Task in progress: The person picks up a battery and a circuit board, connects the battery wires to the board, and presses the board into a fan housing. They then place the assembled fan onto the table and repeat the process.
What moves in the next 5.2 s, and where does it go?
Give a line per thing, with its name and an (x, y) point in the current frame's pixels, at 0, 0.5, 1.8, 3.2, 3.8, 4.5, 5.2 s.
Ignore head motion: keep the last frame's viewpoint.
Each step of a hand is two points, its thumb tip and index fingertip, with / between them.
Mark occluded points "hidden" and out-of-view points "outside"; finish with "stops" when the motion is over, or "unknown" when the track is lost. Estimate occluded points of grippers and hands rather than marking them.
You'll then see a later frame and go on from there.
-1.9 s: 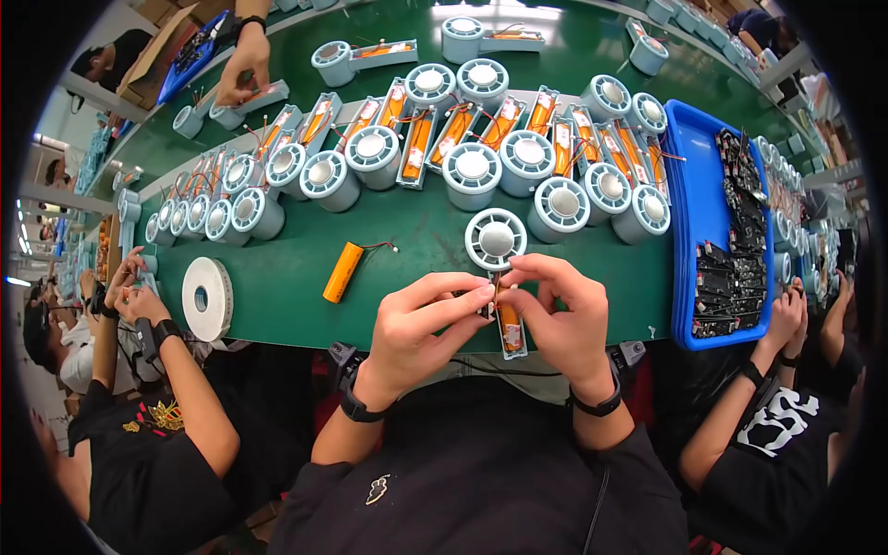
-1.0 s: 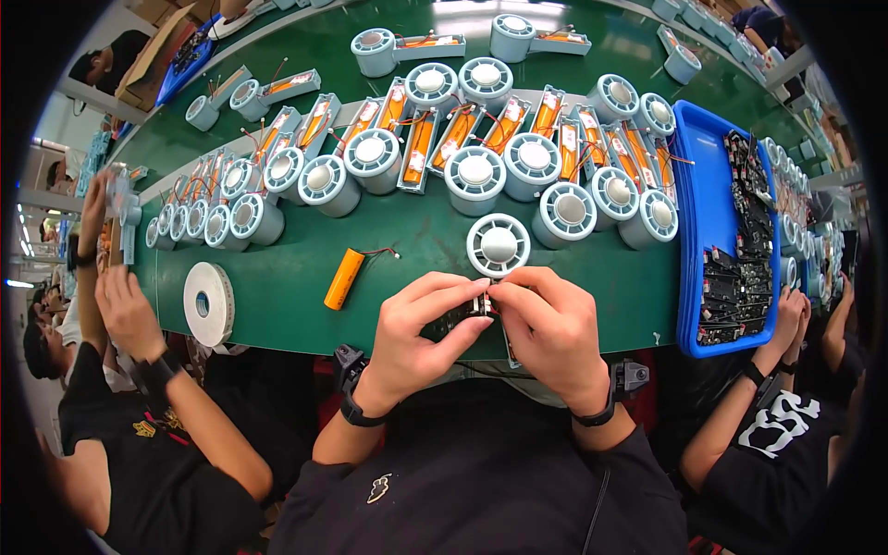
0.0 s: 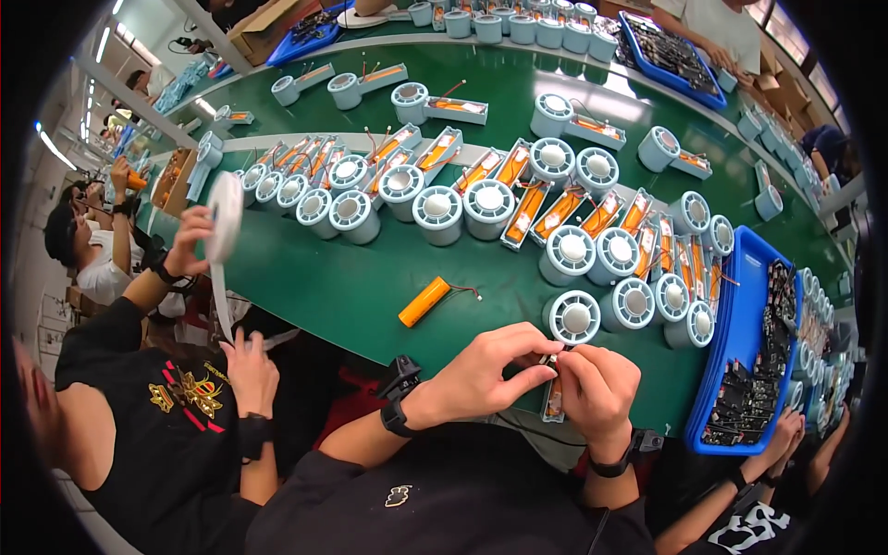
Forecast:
light blue fan housing with battery: (566, 344) (566, 344) (611, 333) (581, 338) (583, 340) (570, 336) (613, 310)
black circuit board: (544, 362) (547, 365) (621, 353) (601, 372) (599, 369) (583, 362) (631, 353)
left hand: (546, 373)/(561, 349) (554, 381)/(566, 360) (598, 351)/(597, 339) (569, 364)/(570, 353) (566, 355)/(570, 346) (552, 363)/(559, 351) (572, 313)/(567, 314)
right hand: (563, 359)/(567, 356) (567, 357)/(578, 362) (622, 348)/(626, 342) (596, 363)/(606, 349) (598, 368)/(608, 355) (580, 371)/(591, 355) (652, 391)/(625, 368)

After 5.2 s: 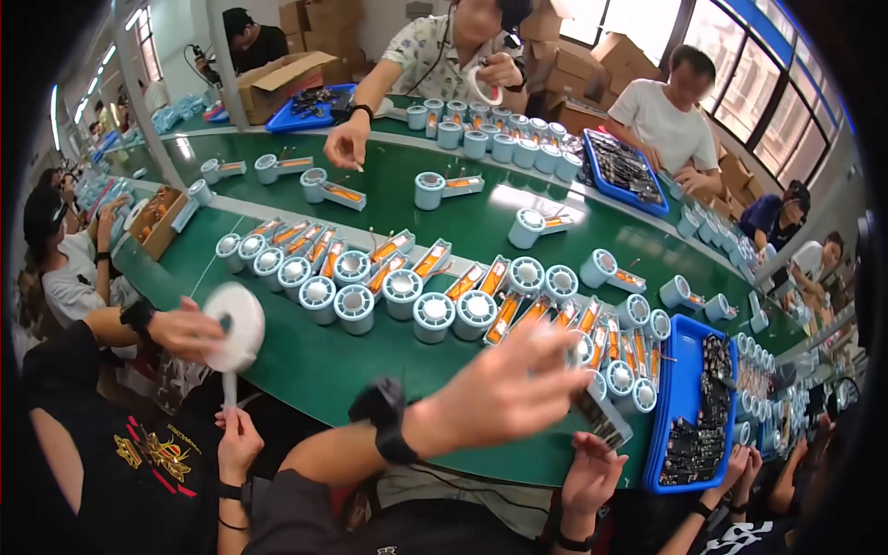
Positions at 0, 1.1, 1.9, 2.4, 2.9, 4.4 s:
light blue fan housing with battery: (588, 386) hidden (635, 252) stops
black circuit board: (604, 413) hidden (652, 249) stops
light blue fan housing with battery: (534, 226) (568, 232) (514, 516) (519, 427) (534, 411) (534, 411)
black circuit board: hidden hidden hidden hidden (706, 325) (508, 416)
left hand: (552, 393)/(549, 394) (566, 254)/(563, 234) (485, 528)/(537, 511) (506, 432)/(534, 428) (555, 438)/(601, 413) (498, 428)/(514, 399)
right hand: (611, 451)/(586, 437) (571, 449)/(558, 454) (656, 458)/(648, 454) (711, 328)/(716, 335) (717, 354)/(716, 342) (518, 426)/(519, 423)

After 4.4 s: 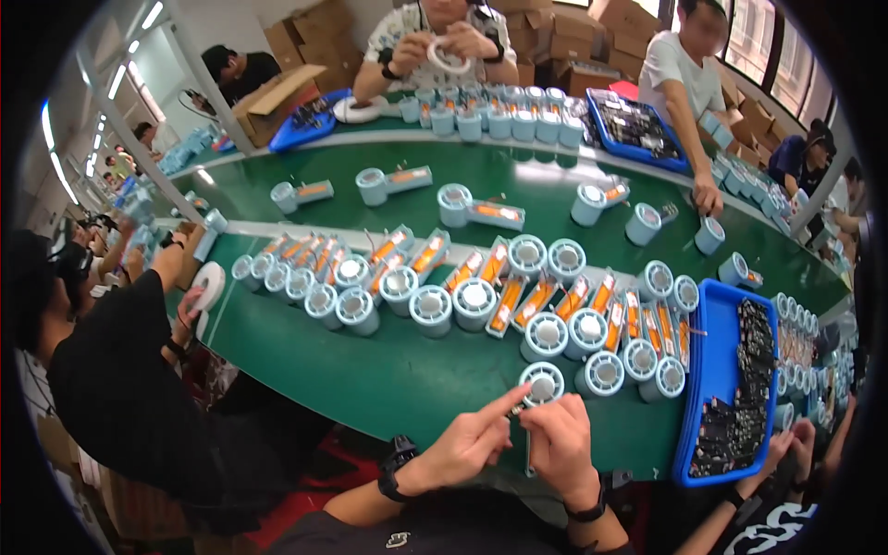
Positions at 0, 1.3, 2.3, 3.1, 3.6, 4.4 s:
black circuit board: (518, 411) (503, 429) (512, 429) (521, 438) (507, 435) (511, 434)
left hand: (507, 423)/(525, 393) (501, 440)/(513, 415) (521, 444)/(529, 419) (523, 444)/(533, 419) (509, 448)/(518, 416) (511, 449)/(524, 420)

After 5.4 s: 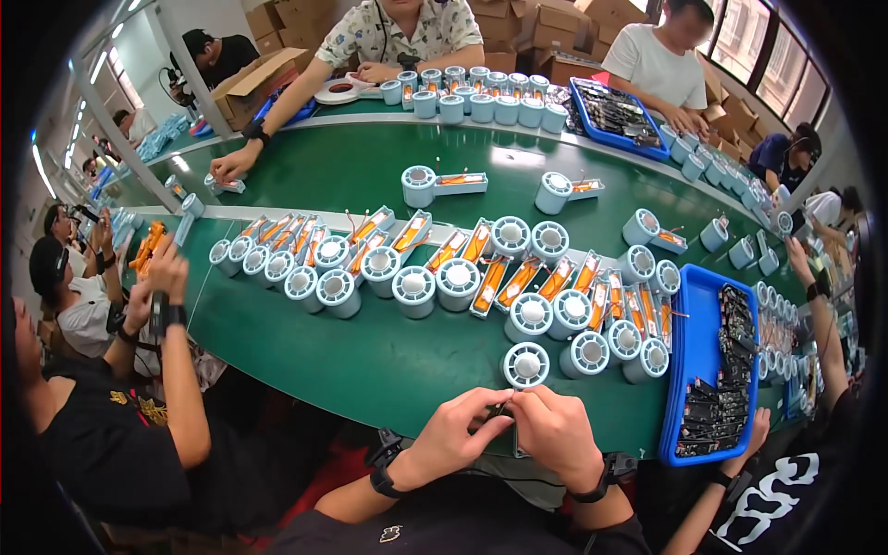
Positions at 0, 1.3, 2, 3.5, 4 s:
black circuit board: (497, 411) (491, 413) (511, 415) (510, 411) (517, 410)
left hand: (501, 417)/(509, 391) (496, 423)/(504, 398) (519, 430)/(531, 398) (515, 420)/(525, 396) (521, 416)/(528, 393)
right hand: (516, 408)/(517, 406) (506, 413)/(516, 406) (539, 403)/(548, 383) (534, 407)/(525, 396) (535, 400)/(531, 390)

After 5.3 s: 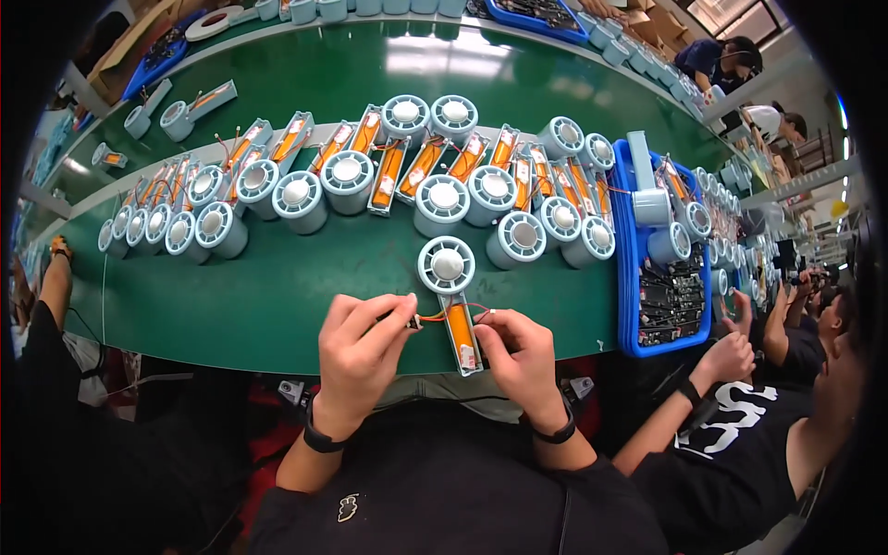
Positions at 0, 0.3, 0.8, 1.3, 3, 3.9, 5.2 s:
light blue fan housing with battery: (454, 294) (454, 294) (454, 294) (454, 294) (454, 294) (463, 229) (463, 284)
black circuit board: (405, 321) (399, 310) (413, 311) (435, 324) (454, 325) (490, 301) (497, 305)
left hand: (403, 325)/(412, 297) (418, 331)/(435, 304) (424, 331)/(433, 301) (445, 344)/(445, 305) (408, 311)/(414, 284) (440, 291)/(454, 281) (449, 305)/(452, 296)
right hand: (478, 330)/(481, 310) (463, 315)/(465, 297) (452, 314)/(446, 303) (455, 322)/(453, 307) (429, 306)/(445, 297) (472, 311)/(483, 310) (484, 318)/(486, 291)

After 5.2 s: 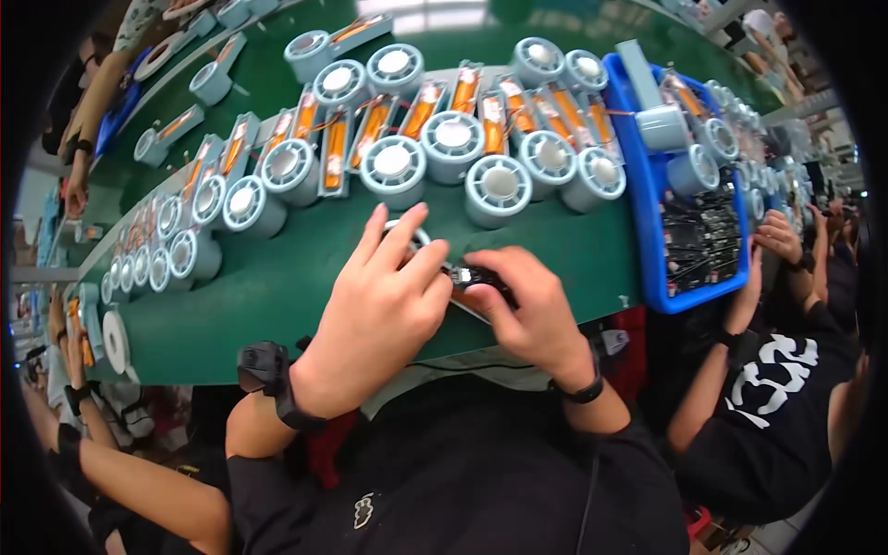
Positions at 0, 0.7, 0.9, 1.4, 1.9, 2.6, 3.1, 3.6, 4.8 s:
light blue fan housing with battery: (433, 264) (447, 301) (448, 304) (450, 301) (416, 76) (414, 11) outside stops
black circuit board: (480, 279) (481, 304) (480, 314) (492, 318) (499, 74) outside outside stops
light blue fan housing with battery: (330, 46) (330, 46) (330, 46) (330, 46) (330, 46) (467, 33) (142, 70) (158, 347) (209, 306)
light blue fan housing with battery: (164, 136) (164, 136) (164, 136) (164, 136) (164, 136) (164, 136) (164, 136) (164, 136) (269, 33)
left hand: (426, 287)/(427, 277) (436, 322)/(443, 310) (431, 331)/(438, 318) (434, 332)/(438, 326) (356, 138)/(362, 119) (470, 49)/(442, 32) (149, 89)/(128, 68) (163, 367)/(141, 348) (258, 82)/(255, 48)
right hand: (473, 294)/(470, 263) (485, 320)/(485, 290) (479, 333)/(477, 300) (507, 338)/(489, 309) (518, 334)/(509, 301) (504, 329)/(496, 316) (519, 328)/(506, 320) (529, 319)/(516, 317) (517, 310)/(506, 311)

